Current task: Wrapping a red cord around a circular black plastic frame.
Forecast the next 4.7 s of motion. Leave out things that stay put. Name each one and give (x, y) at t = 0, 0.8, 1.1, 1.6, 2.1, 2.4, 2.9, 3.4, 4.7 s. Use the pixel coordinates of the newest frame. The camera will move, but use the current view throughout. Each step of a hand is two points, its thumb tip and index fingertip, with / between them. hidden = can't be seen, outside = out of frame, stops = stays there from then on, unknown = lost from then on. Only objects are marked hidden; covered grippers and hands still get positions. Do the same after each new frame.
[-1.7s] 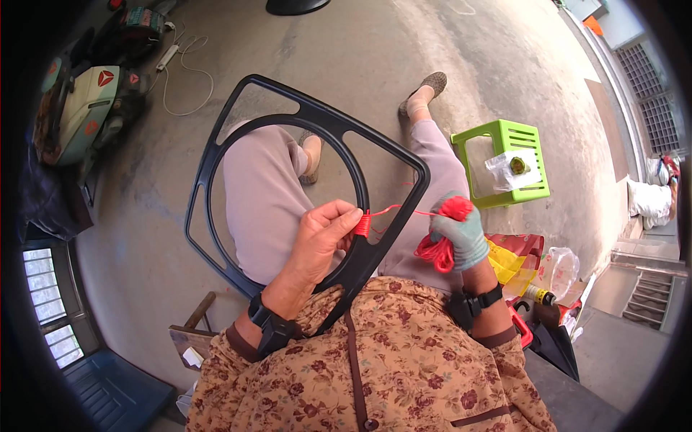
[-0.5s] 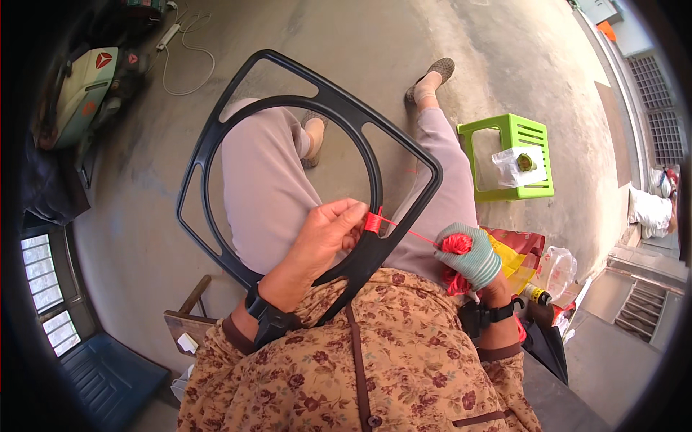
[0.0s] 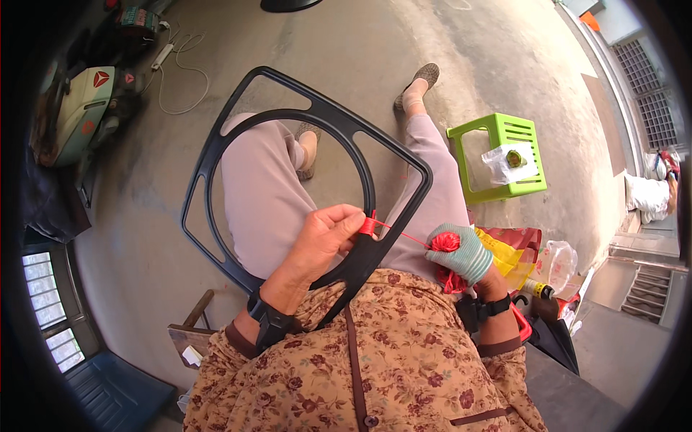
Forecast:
black plastic frame with circular ring: (296, 192) (294, 192) (294, 193) (292, 194) (272, 206) (299, 194) (309, 189) (281, 198) (304, 193)
red cord bundle: (448, 255) (382, 248) (371, 241) (451, 226) (500, 222) (417, 180) (403, 214) (444, 190) (406, 162)
left hand: (362, 216)/(370, 225) (362, 213)/(367, 222) (361, 216)/(367, 221) (357, 214)/(362, 223) (304, 204)/(315, 210) (362, 217)/(374, 225) (380, 229)/(391, 217) (343, 208)/(354, 218) (365, 217)/(372, 223)
right hand: (431, 256)/(434, 246) (391, 239)/(375, 217) (377, 231)/(374, 216) (453, 184)/(449, 182) (527, 209)/(514, 206) (423, 172)/(428, 159) (408, 172)/(352, 171) (486, 167)/(462, 165) (427, 160)/(433, 147)

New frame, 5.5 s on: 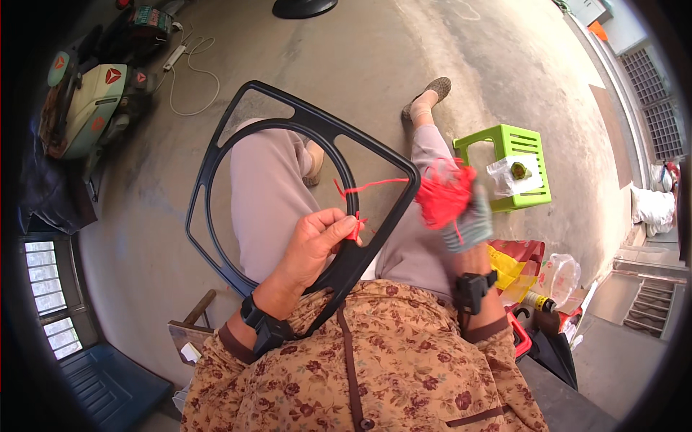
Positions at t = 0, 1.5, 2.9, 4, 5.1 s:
black plastic frame with circular ring: (292, 201) (307, 197) (303, 201) (297, 200) (302, 199)
red cord bundle: (446, 193) (392, 220) (459, 188) (471, 212) (487, 239)
left hand: (350, 220)/(355, 230) (370, 232)/(379, 220) (361, 220)/(361, 228) (359, 221)/(367, 230) (356, 214)/(360, 227)
right hand: (484, 175)/(459, 170) (389, 170)/(345, 184) (451, 184)/(462, 173) (503, 178)/(480, 172) (512, 206)/(494, 206)

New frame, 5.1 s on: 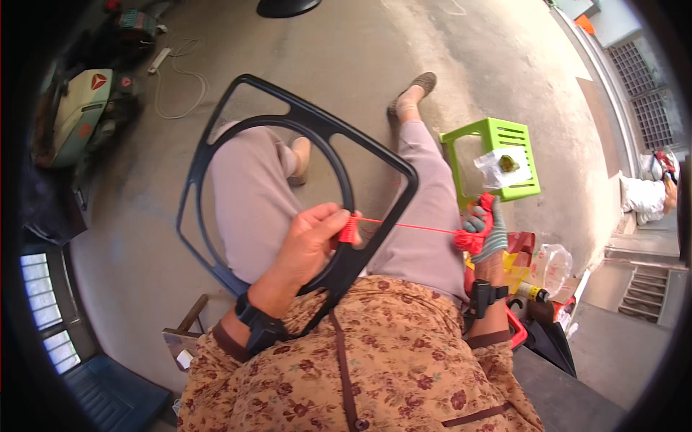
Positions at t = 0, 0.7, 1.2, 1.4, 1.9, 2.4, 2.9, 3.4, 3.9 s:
black plastic frame with circular ring: (287, 200) (301, 200) (294, 198) (281, 205) (281, 207) (293, 202) stops
red cord bundle: (476, 230) (336, 183) (380, 230) (420, 199) (483, 253) (346, 175) (382, 230) (479, 250) (467, 230)
left hand: (341, 212)/(346, 224) (363, 231)/(373, 240) (355, 228)/(369, 227) (337, 217)/(348, 227) (333, 213)/(342, 222) (355, 225)/(362, 233) (349, 231)/(358, 220) (352, 228)/(362, 240) (350, 222)/(353, 233)
right hand: (499, 196)/(481, 197) (374, 164)/(367, 160) (380, 199)/(351, 177) (443, 174)/(422, 169) (498, 215)/(480, 208) (368, 159)/(377, 147) (380, 202)/(335, 181) (515, 207)/(496, 210) (496, 201)/(477, 204)

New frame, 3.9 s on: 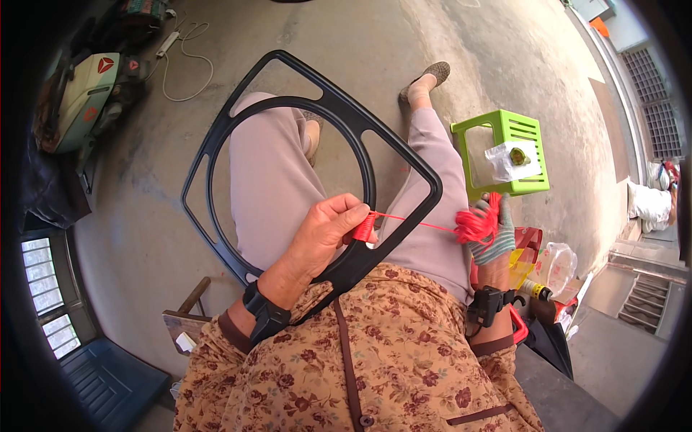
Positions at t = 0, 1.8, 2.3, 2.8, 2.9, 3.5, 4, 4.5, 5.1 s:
black plastic frame with circular ring: (301, 184) (302, 182) (297, 184) (306, 183) (311, 183) (300, 181) (299, 182) (298, 183) (316, 179)
red cord bundle: (478, 222) (394, 206) (493, 245) (403, 163) (354, 162) (389, 193) (459, 232) (509, 240) (348, 185)
left hand: (362, 206)/(364, 217) (365, 205)/(370, 217) (360, 202)/(367, 213) (365, 211)/(370, 217) (371, 214)/(378, 219) (358, 202)/(366, 213) (361, 204)/(366, 202) (352, 197)/(356, 209) (383, 219)/(395, 219)
right hand: (509, 195)/(490, 197) (411, 187)/(369, 178) (519, 225)/(498, 211) (414, 149)/(418, 141) (399, 148)/(385, 143) (391, 179)/(375, 162) (487, 195)/(460, 197) (530, 220)/(519, 221) (398, 157)/(378, 160)

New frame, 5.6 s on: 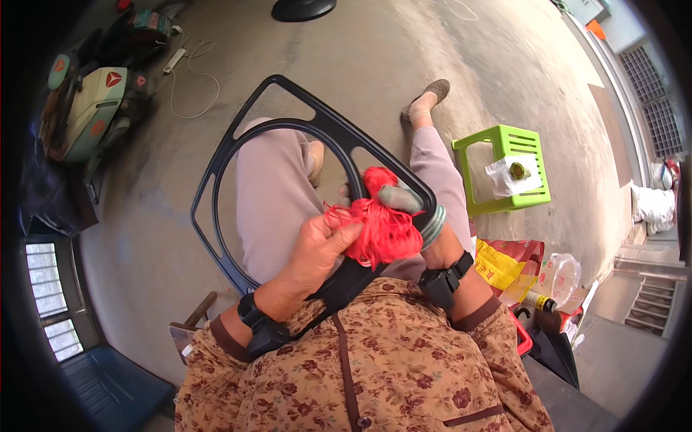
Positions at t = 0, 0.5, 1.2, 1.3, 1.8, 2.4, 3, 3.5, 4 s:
black plastic frame with circular ring: (301, 201) (286, 206) (308, 203) (307, 203) (302, 203) (301, 200) (299, 202) (308, 201) (302, 204)
red cord bundle: (379, 224) (500, 251) (346, 185) (352, 215) (393, 237) (408, 214) (482, 231) (377, 225) (387, 236)
left hand: (358, 225)/(370, 216) (345, 214)/(355, 223) (371, 232)/(377, 240) (372, 238)/(382, 237) (369, 232)/(376, 234) (363, 222)/(368, 233) (356, 217)/(360, 228) (368, 233)/(381, 233) (365, 229)/(373, 226)
right hand: (385, 191)/(355, 180) (537, 223)/(525, 223) (386, 165)/(384, 160) (377, 176)/(360, 180) (385, 213)/(358, 197) (441, 194)/(428, 185) (503, 201)/(491, 198) (389, 181)/(360, 194) (390, 211)/(357, 184)

